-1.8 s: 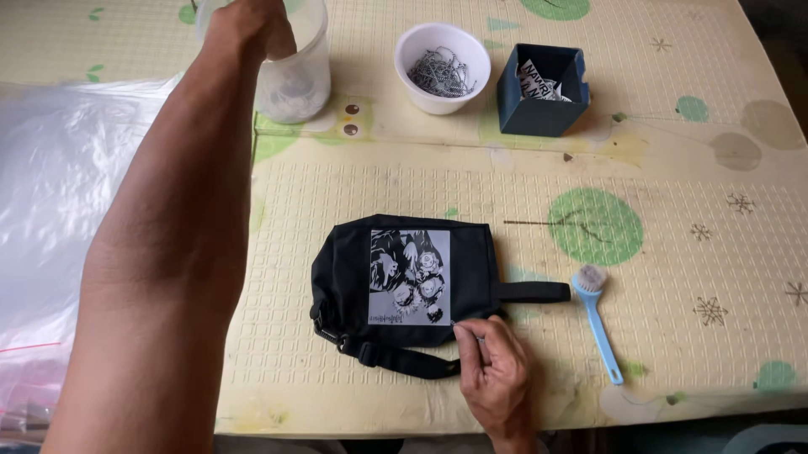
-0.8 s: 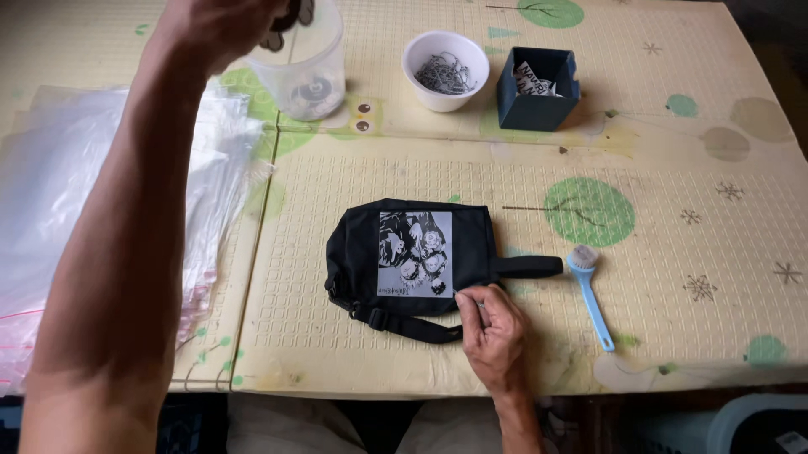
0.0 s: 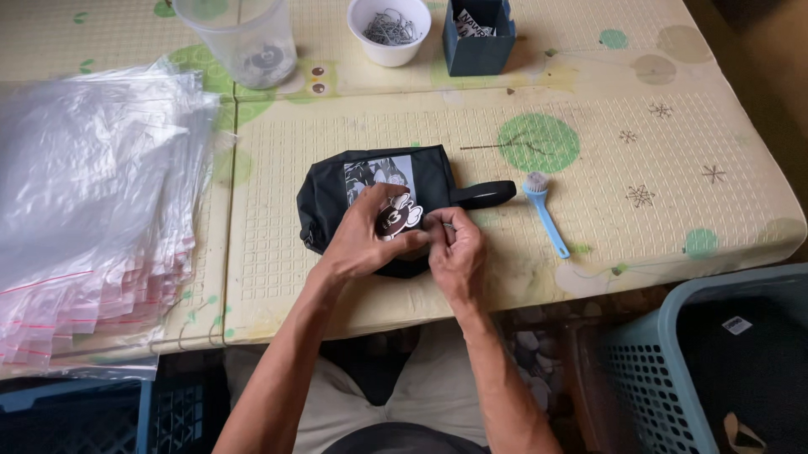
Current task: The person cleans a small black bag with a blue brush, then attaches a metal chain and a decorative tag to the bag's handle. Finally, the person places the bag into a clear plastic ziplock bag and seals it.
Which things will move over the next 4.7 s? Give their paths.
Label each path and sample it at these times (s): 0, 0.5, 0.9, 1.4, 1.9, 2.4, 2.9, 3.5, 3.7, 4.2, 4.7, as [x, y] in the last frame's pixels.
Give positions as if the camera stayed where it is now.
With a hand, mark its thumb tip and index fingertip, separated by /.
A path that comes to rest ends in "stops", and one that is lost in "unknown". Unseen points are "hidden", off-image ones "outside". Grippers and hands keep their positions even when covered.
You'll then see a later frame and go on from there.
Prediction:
brown and white skull-and-crossbones tag: [395, 219] [393, 217] [405, 222] [407, 225] [412, 227] [413, 229] [419, 224] [418, 229] [415, 224] [413, 222] [408, 209]
left hand: [420, 232]/[405, 190] [412, 219]/[404, 221] [410, 226]/[410, 226] [411, 229]/[412, 227] [414, 226]/[421, 222] [409, 220]/[419, 223] [421, 214]/[424, 190] [419, 220]/[412, 224] [415, 218]/[411, 225] [431, 247]/[425, 217] [420, 238]/[426, 224]

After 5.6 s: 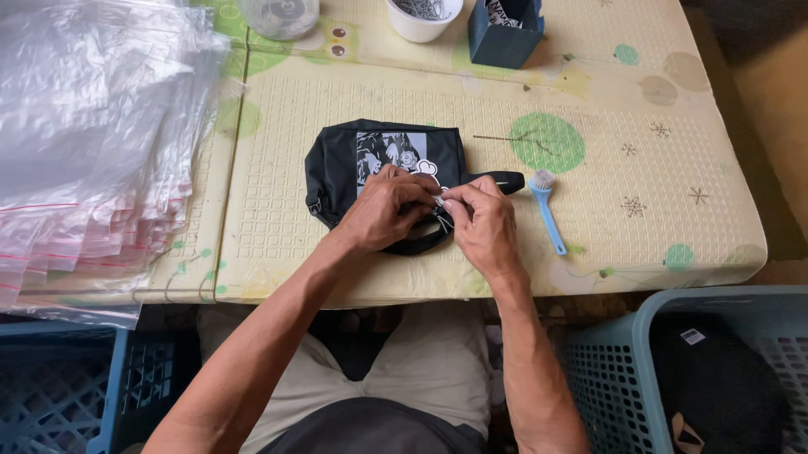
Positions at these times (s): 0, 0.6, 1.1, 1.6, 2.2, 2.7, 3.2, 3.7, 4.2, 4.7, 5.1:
small black bag with printed picture: [386, 179] [387, 179] [387, 185] [394, 189] [370, 168] stops
brown and white skull-and-crossbones tag: [420, 187] [423, 185] [434, 205] [444, 203] [403, 185] [409, 199] [409, 203] [412, 206] stops
thin metal ball chain: [442, 214] [444, 209] [447, 225] hidden hidden [428, 208] [432, 206] [430, 207] [431, 206] [426, 214] [428, 215]
left hand: [429, 210]/[436, 208] [433, 215]/[438, 209] [438, 217]/[438, 218] [452, 220]/[453, 216] [415, 201]/[416, 201] [418, 204]/[418, 201] [420, 201]/[421, 204] stops
right hand: [447, 200]/[442, 196] [449, 199]/[448, 203] [442, 228]/[452, 224] [462, 226]/[462, 233] [425, 214]/[425, 220] [436, 209]/[432, 218] [434, 207]/[433, 217] [440, 206]/[437, 217] [443, 202]/[439, 209] [436, 205]/[443, 203] [446, 203]/[446, 197]

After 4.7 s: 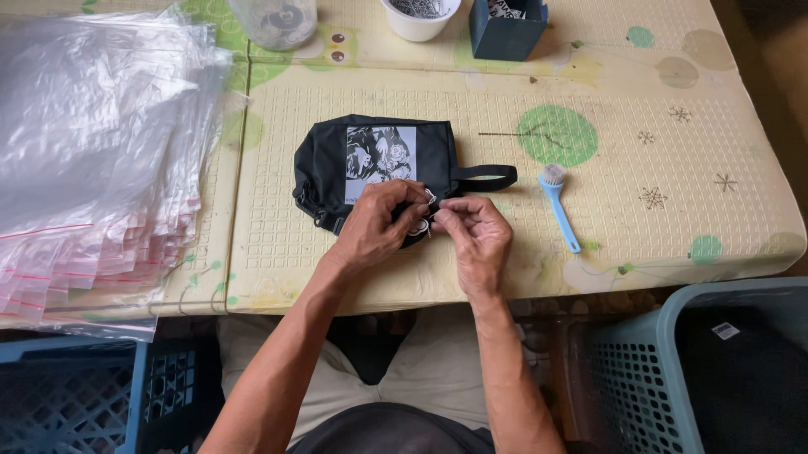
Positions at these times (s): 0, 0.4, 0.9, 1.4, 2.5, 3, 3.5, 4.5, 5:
right hand: [440, 207]/[448, 205] [451, 205]/[451, 199] [440, 214]/[445, 204] [438, 208]/[466, 187] [437, 208]/[442, 186] [436, 210]/[439, 182] [441, 210]/[441, 186] [445, 222]/[455, 205] [436, 234]/[437, 236]

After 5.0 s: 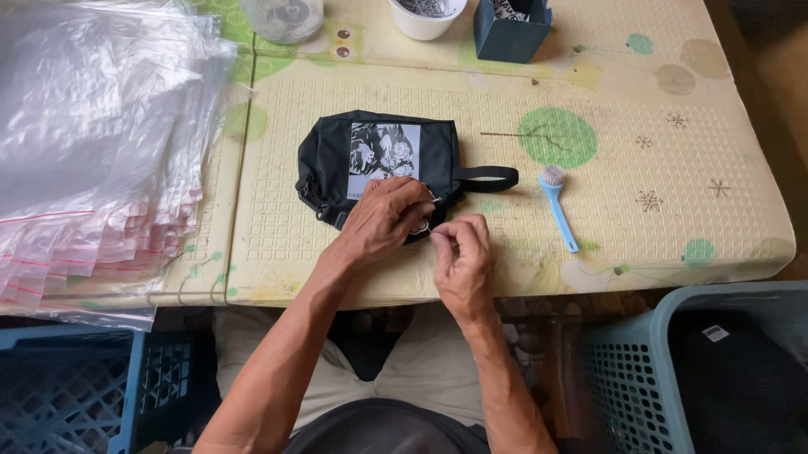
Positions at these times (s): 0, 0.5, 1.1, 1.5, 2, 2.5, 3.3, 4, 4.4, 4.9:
thin metal ball chain: [432, 222] [436, 222] [435, 225] [443, 223] [440, 210] [444, 201] [440, 196] [453, 198] [454, 196] [456, 211]
left hand: [430, 206]/[427, 211] [426, 202]/[427, 204] [423, 202]/[423, 204] [425, 208]/[432, 210] [432, 214]/[437, 215] [429, 214]/[433, 213] [427, 205]/[430, 207] [434, 238]/[438, 203] [430, 225]/[432, 214] [433, 223]/[432, 219]
right hand: [438, 230]/[439, 232] [469, 215]/[462, 226] [449, 221]/[444, 231] [472, 221]/[474, 213] [450, 206]/[451, 194] [459, 208]/[487, 190] [431, 214]/[432, 220] [440, 210]/[441, 220] [440, 213]/[440, 219] [447, 226]/[444, 234]

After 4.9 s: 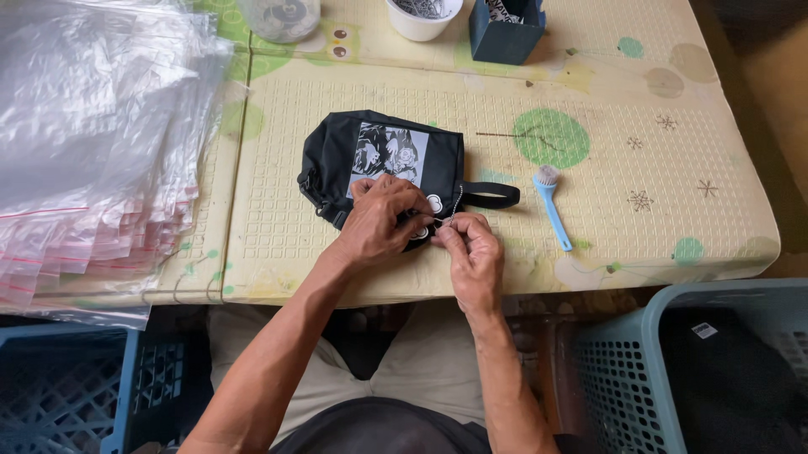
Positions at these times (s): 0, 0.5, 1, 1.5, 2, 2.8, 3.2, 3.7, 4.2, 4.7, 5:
thin metal ball chain: [452, 208] [451, 208] [444, 228] [465, 210] [445, 197] [439, 199] [434, 205] [429, 205] stops
left hand: [430, 221]/[429, 216] [426, 212]/[423, 210] [428, 214]/[425, 208] [433, 219]/[431, 210] [416, 204]/[420, 200] [422, 202]/[416, 196] [423, 203]/[418, 199] [424, 206]/[414, 198] [422, 209]/[417, 200] stops
right hand: [444, 223]/[440, 231] [441, 224]/[440, 234] [440, 226]/[435, 232] [452, 219]/[443, 232] [445, 201]/[437, 208] [434, 214]/[437, 208] [430, 217]/[430, 214] [430, 213]/[431, 211] [435, 214]/[430, 213] [435, 202]/[440, 196] [435, 207]/[428, 207]

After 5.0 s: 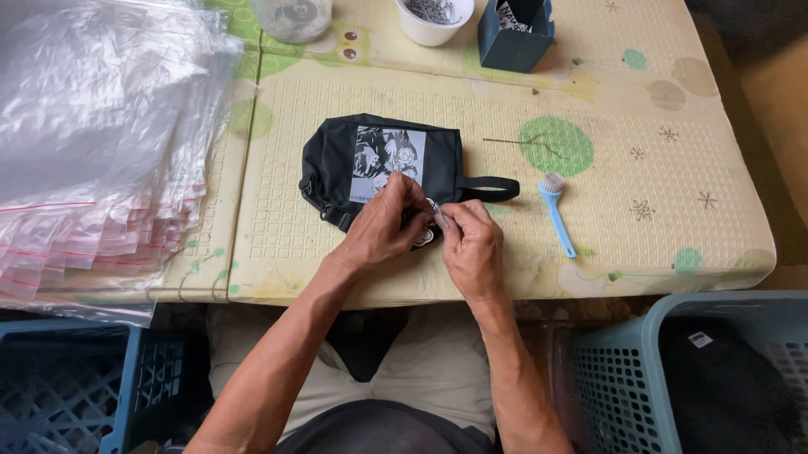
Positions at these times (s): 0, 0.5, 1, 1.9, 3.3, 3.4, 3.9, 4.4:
small black bag with printed picture: [383, 175] [383, 175] [383, 175] [383, 175] [399, 186] stops
thin metal ball chain: [437, 213] [439, 218] [440, 218] [446, 215] [464, 219] stops
left hand: [429, 219]/[422, 202] [424, 219]/[422, 203] [429, 225]/[429, 211] [417, 218]/[422, 217] [343, 196]/[321, 174] [342, 200]/[322, 180] [338, 194]/[322, 178] [336, 186]/[321, 173]
right hand: [444, 212]/[437, 212] [443, 219]/[437, 218] [443, 219]/[434, 218] [451, 232]/[447, 234] [478, 208]/[485, 200] [501, 183]/[504, 177] outside [528, 26]/[518, 12]

